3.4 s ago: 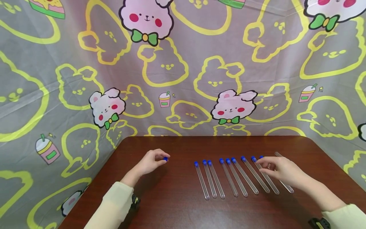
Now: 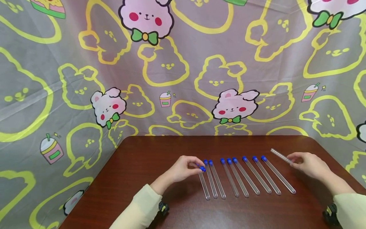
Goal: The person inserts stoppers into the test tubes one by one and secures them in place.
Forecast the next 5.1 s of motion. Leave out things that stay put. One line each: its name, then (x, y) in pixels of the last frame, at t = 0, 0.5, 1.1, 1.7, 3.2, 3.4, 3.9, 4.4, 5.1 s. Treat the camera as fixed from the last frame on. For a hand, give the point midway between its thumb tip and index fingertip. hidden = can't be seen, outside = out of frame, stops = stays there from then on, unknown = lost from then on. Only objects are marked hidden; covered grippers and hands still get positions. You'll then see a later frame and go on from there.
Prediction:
blue stopper: (203, 169) (207, 162) (208, 155) (208, 153) (209, 162) (210, 163) (212, 161) stops
clear test tube: (292, 163) (278, 157) (257, 157) (241, 161) (234, 164) (235, 165) (237, 164) stops
left hand: (203, 170) (207, 163) (208, 155) (207, 153) (209, 160) stops
right hand: (290, 163) (275, 157) (255, 159) (240, 162) (233, 165) (233, 167) (234, 166) (233, 166) (234, 169)

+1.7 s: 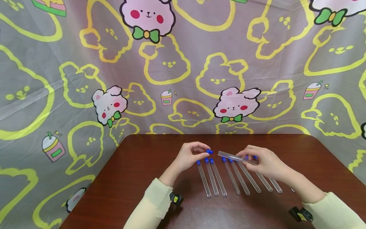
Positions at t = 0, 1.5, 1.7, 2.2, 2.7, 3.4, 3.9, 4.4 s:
blue stopper: (210, 152) (211, 160) (211, 162) (213, 159) (213, 160) (214, 160) (217, 158) (228, 153)
clear test tube: (242, 160) (236, 163) (236, 164) (239, 163) (238, 163) (239, 165) (240, 166) (251, 163)
left hand: (209, 152) (211, 159) (211, 161) (214, 159) (213, 160) (213, 159) (212, 159) (204, 161)
right hand: (241, 160) (235, 164) (234, 165) (236, 164) (235, 165) (235, 167) (239, 167) (249, 163)

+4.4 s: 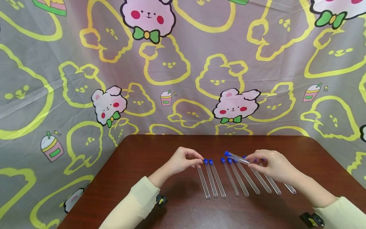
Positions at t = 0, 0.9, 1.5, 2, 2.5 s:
blue stopper: (227, 154) (250, 145) (264, 145) (274, 152) (279, 157)
clear test tube: (250, 164) (271, 161) (284, 165) (292, 171) (296, 175)
left hand: (203, 162) (186, 159) (181, 162) (173, 164) (171, 164)
right hand: (248, 164) (267, 159) (277, 160) (286, 166) (290, 171)

